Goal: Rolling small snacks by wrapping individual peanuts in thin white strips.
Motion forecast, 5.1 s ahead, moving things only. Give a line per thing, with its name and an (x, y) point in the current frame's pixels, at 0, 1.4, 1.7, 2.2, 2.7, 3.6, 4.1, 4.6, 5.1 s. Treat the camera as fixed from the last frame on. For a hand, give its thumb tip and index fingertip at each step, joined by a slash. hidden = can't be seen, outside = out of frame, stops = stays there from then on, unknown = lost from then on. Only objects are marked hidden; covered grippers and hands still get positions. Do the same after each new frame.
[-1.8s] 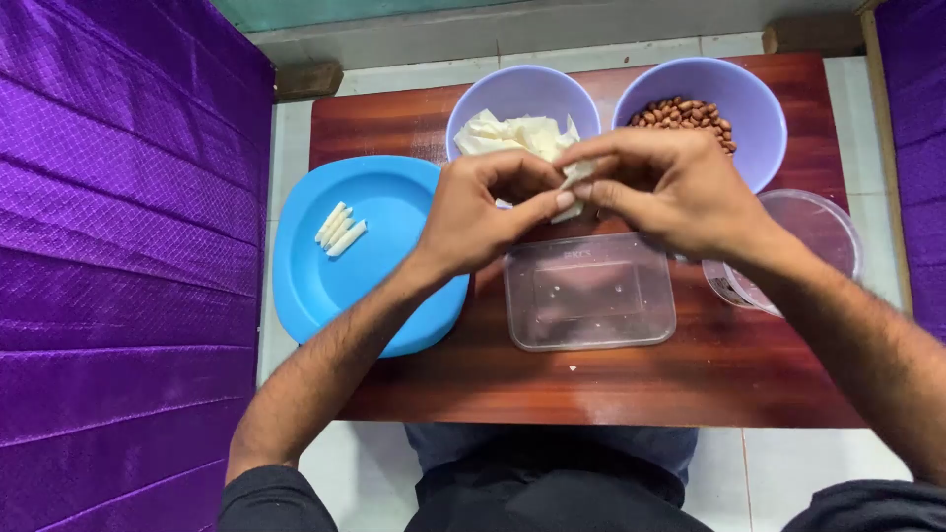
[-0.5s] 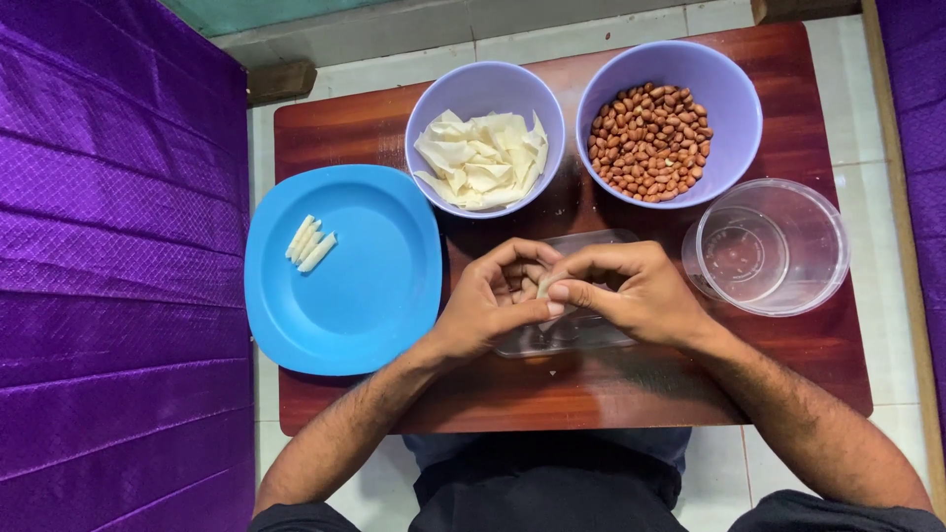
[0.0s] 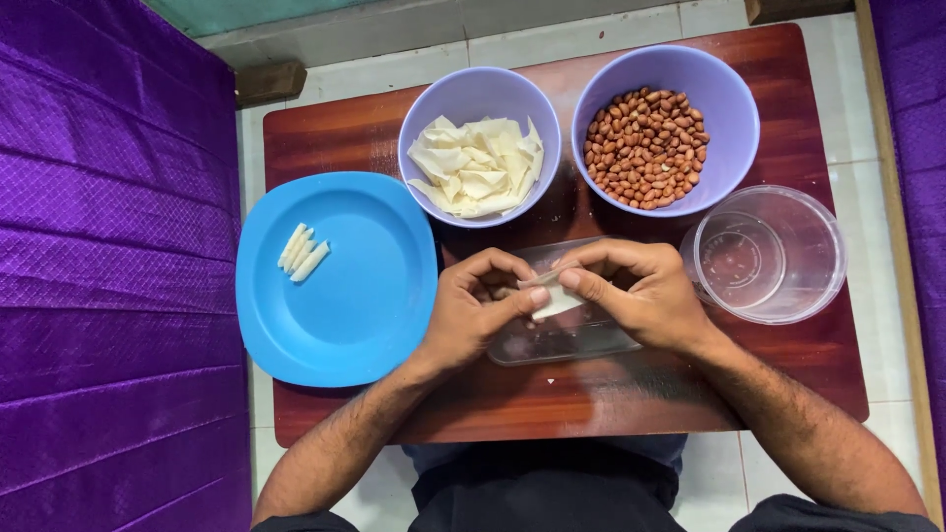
thin white pastry strip: (551, 294) (568, 280) (568, 287) (551, 280) (545, 273) (552, 288) stops
left hand: (543, 293)/(532, 279) (559, 318)/(557, 309) (576, 337)/(575, 329) (568, 310)/(542, 288) (550, 292)/(530, 270) (536, 276)/(536, 267) (539, 285)/(539, 269) (542, 278)/(544, 266) (544, 275)/(544, 265)
right hand: (562, 271)/(551, 263) (587, 269)/(586, 280) (575, 275)/(578, 251) (560, 277)/(566, 248) (554, 285)/(560, 235) (557, 279)/(543, 263) (565, 279)/(551, 273) (560, 284)/(550, 269) (555, 279)/(550, 265)

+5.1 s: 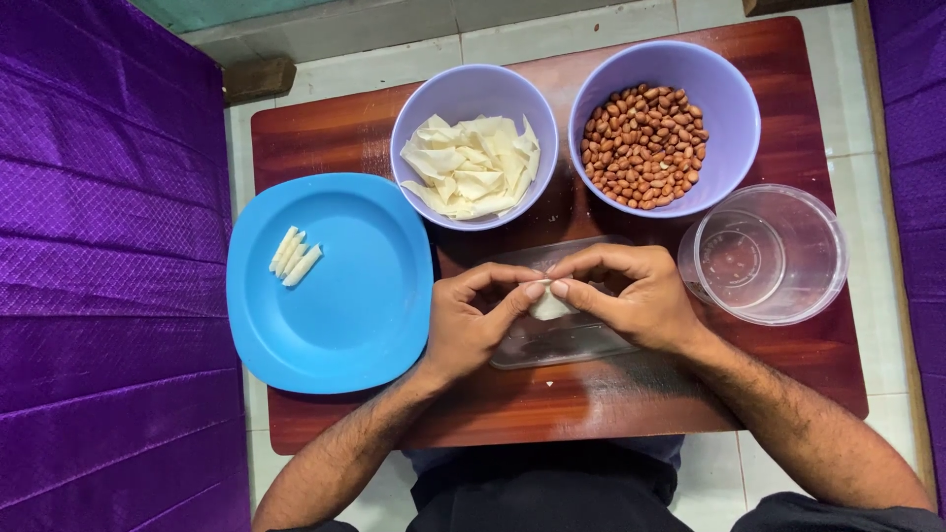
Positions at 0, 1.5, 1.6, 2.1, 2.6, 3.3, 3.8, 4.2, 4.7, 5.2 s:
left hand: (542, 281)/(541, 270) (535, 282)/(535, 266) (532, 285)/(537, 269) (529, 292)/(535, 283) (540, 296)/(542, 294) (549, 294)/(543, 273) (530, 283)/(537, 275) (537, 295)/(536, 286) (556, 300)/(542, 271) (524, 278)/(533, 268)
right hand: (553, 284)/(548, 271) (559, 278)/(545, 264) (565, 275)/(551, 266) (576, 286)/(563, 286) (578, 278)/(558, 275) (550, 288)/(542, 273) (563, 280)/(550, 274) (570, 279)/(555, 276) (553, 290)/(538, 276) (559, 278)/(547, 266)

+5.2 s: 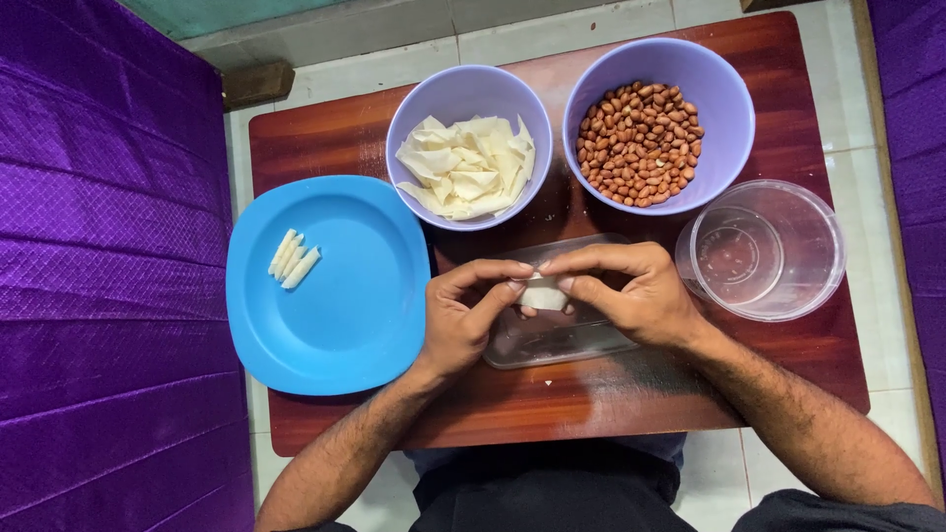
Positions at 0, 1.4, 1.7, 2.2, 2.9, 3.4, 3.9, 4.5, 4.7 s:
thin white pastry strip: (542, 293) (545, 295) (545, 291) (545, 282) (551, 275) (545, 263) (547, 270) stops
left hand: (522, 279)/(530, 269) (531, 280)/(535, 267) (529, 278)/(533, 268) (522, 270)/(524, 257) (539, 293)/(540, 274) (542, 296)/(541, 276) (548, 304)/(533, 270) (546, 302)/(530, 263) (548, 303)/(525, 250)
right hand: (557, 279)/(545, 267) (562, 290)/(552, 289) (562, 283)/(553, 279) (554, 287)/(547, 253) (569, 272)/(555, 267) (560, 280)/(555, 264) (573, 259)/(566, 221) (565, 269)/(553, 223) (574, 260)/(556, 225)

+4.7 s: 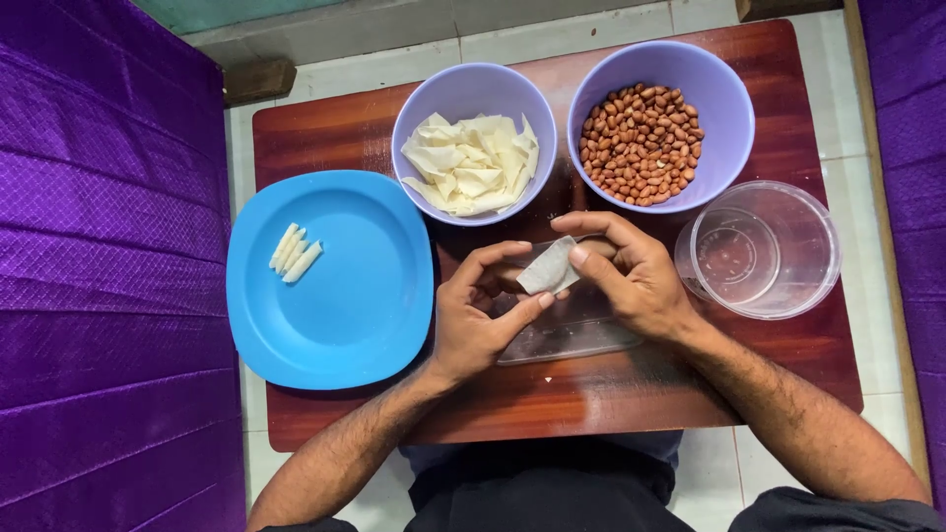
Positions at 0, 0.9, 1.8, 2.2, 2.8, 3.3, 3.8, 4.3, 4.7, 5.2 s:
thin white pastry strip: (548, 267) (554, 295) (561, 304) (555, 270) (553, 238) (546, 246) (541, 267) stops
left hand: (551, 295)/(528, 241) (547, 282)/(540, 277) (559, 298)/(551, 290) (536, 283)/(544, 266) (561, 328)/(543, 243) (562, 345)/(551, 253) (568, 353)/(553, 240) (576, 365)/(564, 253) (573, 357)/(558, 247) (570, 346)/(557, 246)
right hand: (576, 253)/(558, 219) (557, 275)/(549, 239) (552, 277)/(542, 249) (561, 269)/(545, 261) (565, 292)/(549, 266) (577, 283)/(557, 274) (574, 288)/(560, 289) (557, 283)/(575, 225) (569, 257)/(571, 228) (551, 281)/(558, 220)

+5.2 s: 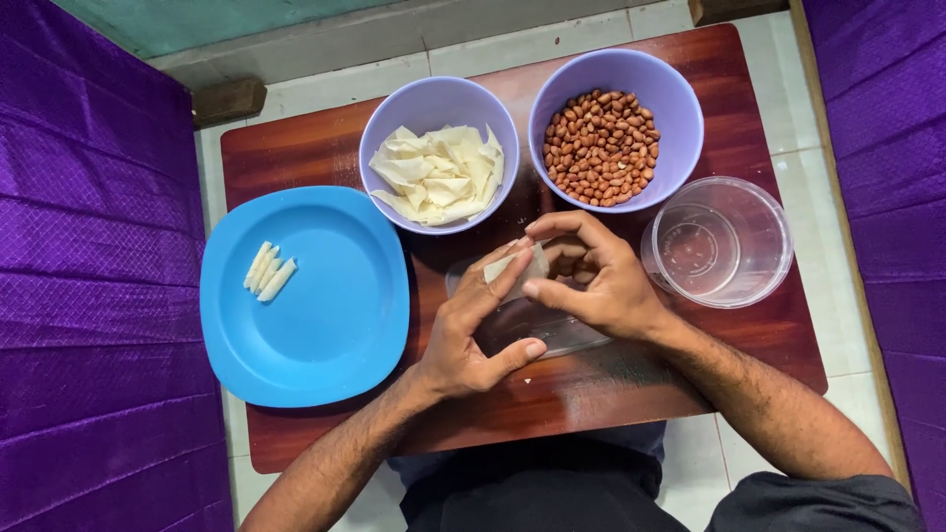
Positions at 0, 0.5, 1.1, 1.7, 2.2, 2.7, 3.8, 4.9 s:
thin white pastry strip: (517, 270) (516, 276) (516, 286) (525, 299) (530, 299) (531, 295) (533, 290) (520, 293)
left hand: (547, 346)/(528, 249) (535, 314)/(528, 263) (514, 292)/(501, 259) (505, 294)/(511, 282) (512, 289)/(511, 276) (515, 290)/(508, 272) (520, 288)/(521, 270) (508, 281)/(509, 263)
right hand: (525, 284)/(528, 224) (540, 278)/(528, 235) (521, 284)/(517, 277) (539, 275)/(521, 270) (545, 275)/(530, 270) (541, 274)/(533, 261) (532, 256)/(520, 254) (526, 289)/(520, 253)

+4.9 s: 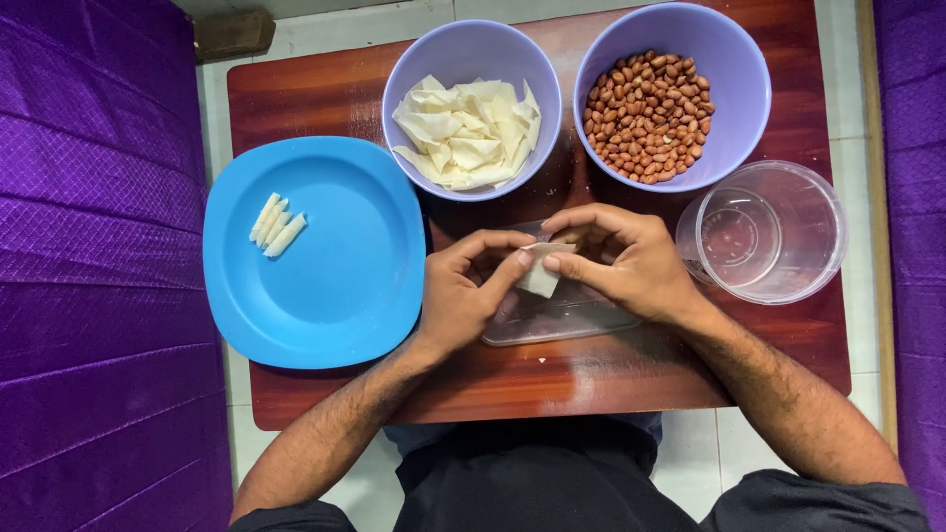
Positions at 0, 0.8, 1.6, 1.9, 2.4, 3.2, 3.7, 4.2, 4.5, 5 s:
left hand: (531, 256)/(534, 237) (536, 260)/(535, 249) (529, 249)/(531, 235) (525, 247)/(525, 223) (535, 265)/(531, 252) (537, 260)/(535, 245) (548, 276)/(549, 259) (546, 273)/(544, 243) (549, 283)/(536, 232) (538, 263)/(538, 239)
right hand: (549, 265)/(546, 226) (558, 256)/(547, 251) (545, 270)/(536, 228) (562, 240)/(553, 227) (566, 255)/(553, 251) (555, 251)/(550, 239) (557, 269)/(546, 262) (555, 262)/(552, 261) (568, 237)/(572, 213) (560, 262)/(549, 242)

